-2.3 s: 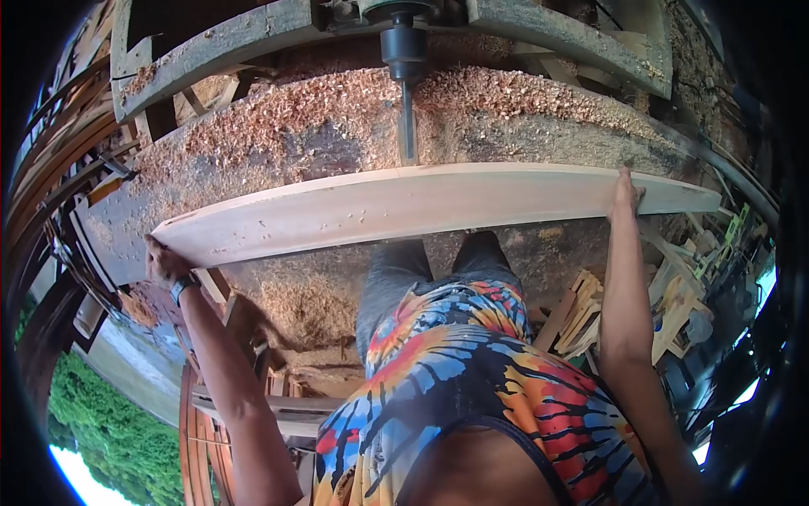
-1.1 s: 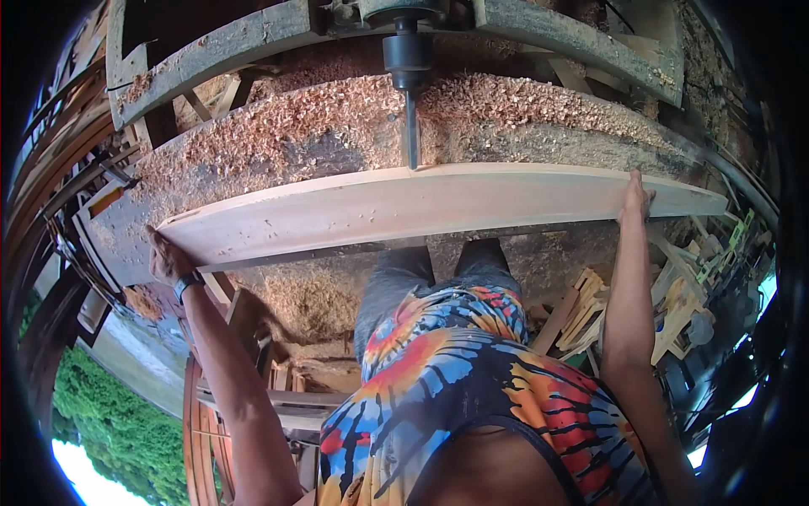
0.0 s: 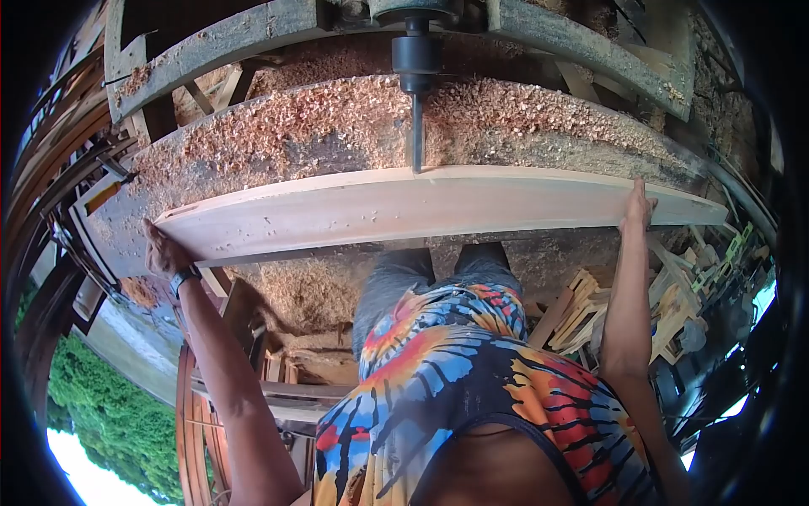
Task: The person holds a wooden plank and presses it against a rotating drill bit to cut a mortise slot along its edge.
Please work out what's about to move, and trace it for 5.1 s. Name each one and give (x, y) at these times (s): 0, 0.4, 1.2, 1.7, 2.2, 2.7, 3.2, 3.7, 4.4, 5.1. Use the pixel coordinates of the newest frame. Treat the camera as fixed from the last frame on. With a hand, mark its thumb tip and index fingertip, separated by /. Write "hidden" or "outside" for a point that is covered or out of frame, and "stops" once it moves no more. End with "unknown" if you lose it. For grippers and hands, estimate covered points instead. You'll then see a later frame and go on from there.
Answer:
long pale wooden plank: (434, 202) (434, 201) (436, 179) (441, 183) (446, 172) (443, 160) (437, 172) (427, 224) (420, 209) (419, 206)
left hand: (148, 222)/(154, 222) (146, 221)/(151, 221) (144, 201)/(138, 196) (281, 188)/(256, 169) (278, 177)/(254, 157) (275, 169)/(249, 146) (281, 181)/(254, 159) (276, 232)/(251, 208) (268, 222)/(244, 195) (259, 218)/(239, 189)
right hand: (636, 174)/(653, 201) (637, 171)/(651, 199) (651, 156)/(652, 185) (577, 168)/(599, 148) (578, 161)/(603, 141) (580, 152)/(604, 134) (580, 160)/(602, 148) (560, 199)/(587, 183) (558, 194)/(584, 176) (556, 193)/(582, 176)

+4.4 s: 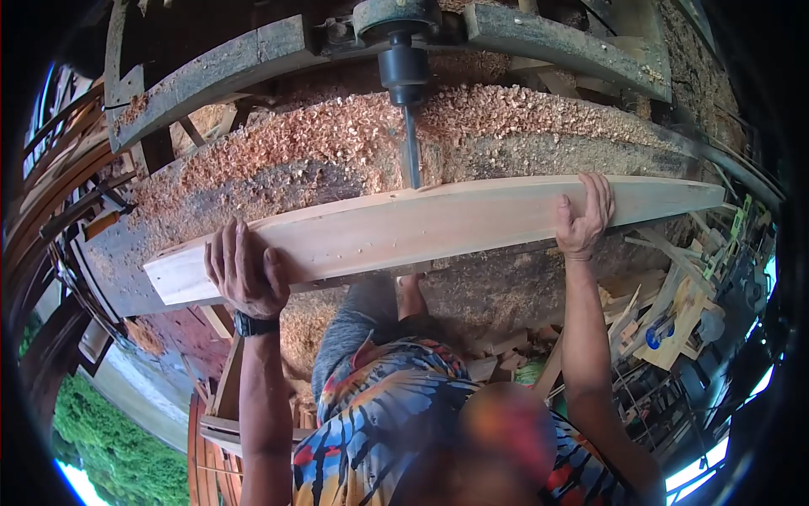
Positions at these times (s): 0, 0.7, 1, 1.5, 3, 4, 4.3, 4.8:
long pale wooden plank: (422, 224) (421, 221) (422, 218) (416, 217) (428, 195) (425, 177) (422, 174) (427, 216)
left hand: (267, 249)/(241, 221) (257, 245)/(235, 215) (257, 244)/(234, 214) (255, 242)/(233, 212) (245, 204)/(222, 181) (241, 192)/(218, 168) (243, 189)/(220, 169) (263, 232)/(232, 211)
right hand: (560, 194)/(583, 172) (558, 193)/(581, 172) (558, 193)/(581, 171) (557, 192)/(580, 170) (561, 169)/(586, 155) (563, 151)/(587, 135) (561, 149)/(585, 135) (559, 180)/(584, 161)

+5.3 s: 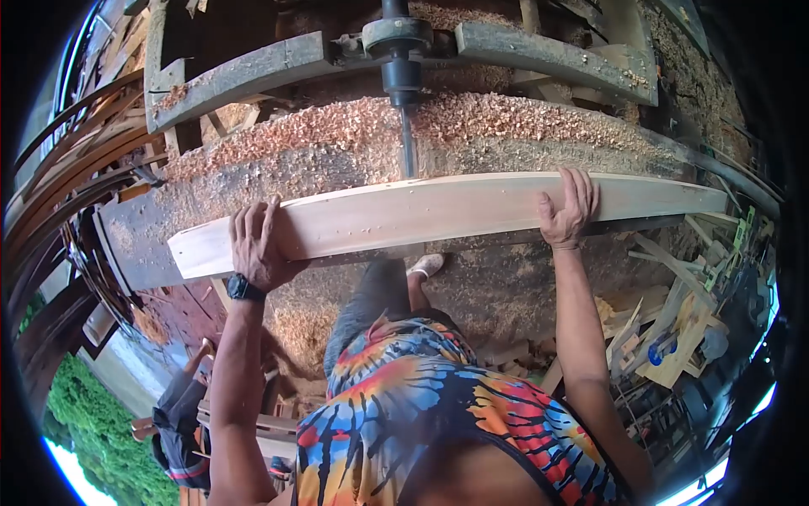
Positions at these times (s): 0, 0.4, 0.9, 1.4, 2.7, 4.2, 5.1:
long pale wooden plank: (418, 211) (414, 207) (412, 204) (415, 204) (421, 176) (420, 218) (415, 206)
left hand: (301, 256)/(277, 197) (305, 252)/(280, 192) (306, 250)/(281, 190) (310, 250)/(281, 186) (294, 219)/(273, 153) (328, 266)/(292, 209) (317, 252)/(289, 189)
right hand: (540, 193)/(564, 166) (540, 189)/(564, 164) (543, 186)/(566, 162) (544, 184)/(566, 161) (549, 161)/(570, 141) (552, 190)/(569, 168) (554, 181)/(571, 159)

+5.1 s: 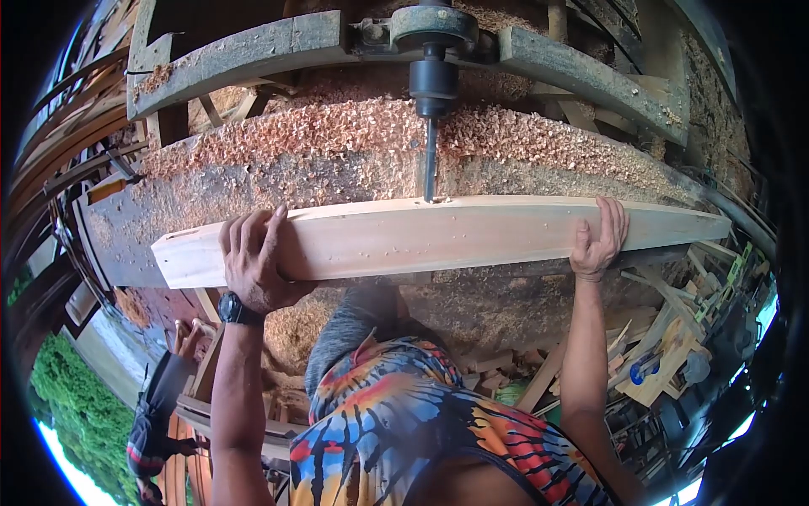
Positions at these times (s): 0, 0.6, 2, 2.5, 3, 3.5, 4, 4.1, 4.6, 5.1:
long pale wooden plank: (431, 235) (434, 232) (448, 200) (441, 221) (444, 203) (440, 190) (442, 230) (441, 218) (449, 221) (445, 233)
left hand: (312, 274)/(284, 204) (310, 272)/(282, 202) (311, 239)/(289, 161) (305, 259)/(283, 188) (298, 242)/(281, 164) (300, 223)/(284, 142) (307, 266)/(286, 195) (303, 252)/(284, 179) (311, 259)/(288, 184) (309, 268)/(290, 202)
right hand: (581, 219)/(600, 196) (581, 217)/(601, 193) (591, 195)/(609, 174) (580, 209)/(602, 186) (583, 199)/(605, 180) (589, 192)/(607, 175) (581, 215)/(602, 196) (583, 207)/(604, 188) (586, 210)/(604, 191) (581, 221)/(601, 199)

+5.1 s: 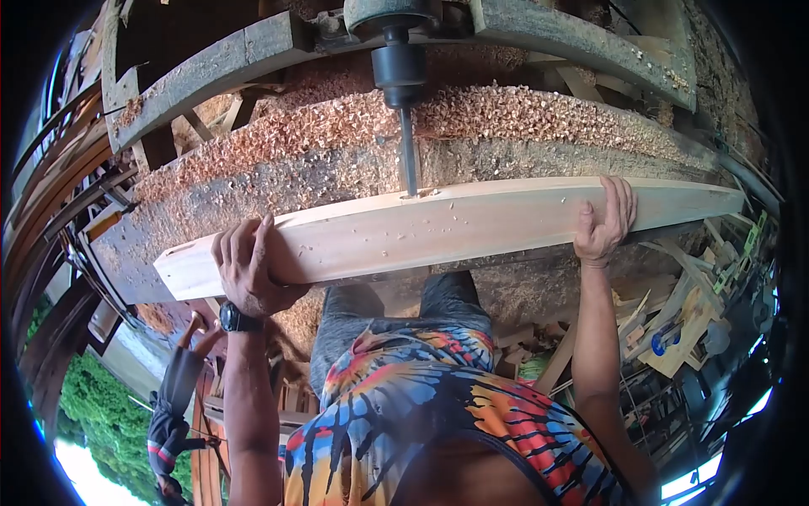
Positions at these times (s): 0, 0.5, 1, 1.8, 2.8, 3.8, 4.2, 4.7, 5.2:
long pale wooden plank: (432, 226) (421, 219) (414, 180) (413, 196) (411, 221) (418, 228) (407, 181) (419, 211) (419, 193)
left hand: (303, 272)/(271, 213) (299, 268)/(263, 204) (278, 227)/(247, 152) (278, 245)/(248, 173) (279, 270)/(253, 208) (290, 276)/(260, 217) (268, 232)/(241, 156) (276, 262)/(254, 198) (276, 240)/(253, 172)
right hand: (585, 200)/(605, 175) (582, 194)/(604, 169) (589, 163)/(609, 141) (583, 176)/(603, 151) (574, 193)/(597, 166) (575, 200)/(597, 173) (582, 166)/(602, 141) (578, 186)/(599, 159) (585, 173)/(605, 147)

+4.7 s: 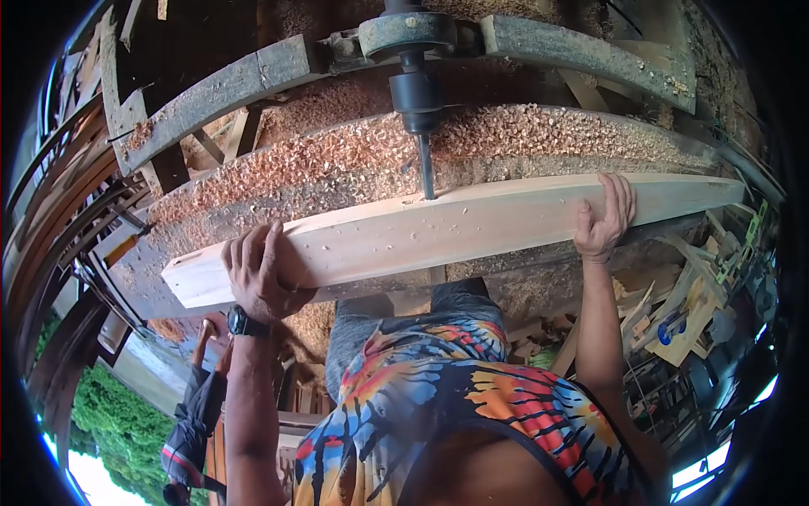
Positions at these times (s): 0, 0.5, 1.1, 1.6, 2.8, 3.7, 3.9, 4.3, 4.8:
long pale wooden plank: (437, 229) (438, 212) (447, 234) (444, 219) (463, 240) (456, 198) (451, 198) (438, 199) (457, 193)
left hand: (300, 278)/(279, 220) (301, 258)/(278, 197) (318, 280)/(296, 222) (308, 265)/(289, 205) (334, 284)/(315, 233) (294, 247)/(270, 183) (288, 251)/(270, 185) (272, 255)/(252, 196) (281, 254)/(268, 189)
right hand: (583, 197)/(602, 170) (590, 185)/(608, 159) (587, 198)/(606, 174) (589, 189)/(608, 165) (594, 203)/(613, 179) (603, 176)/(620, 150) (605, 177)/(622, 153) (596, 174)/(615, 151) (607, 174)/(621, 149)

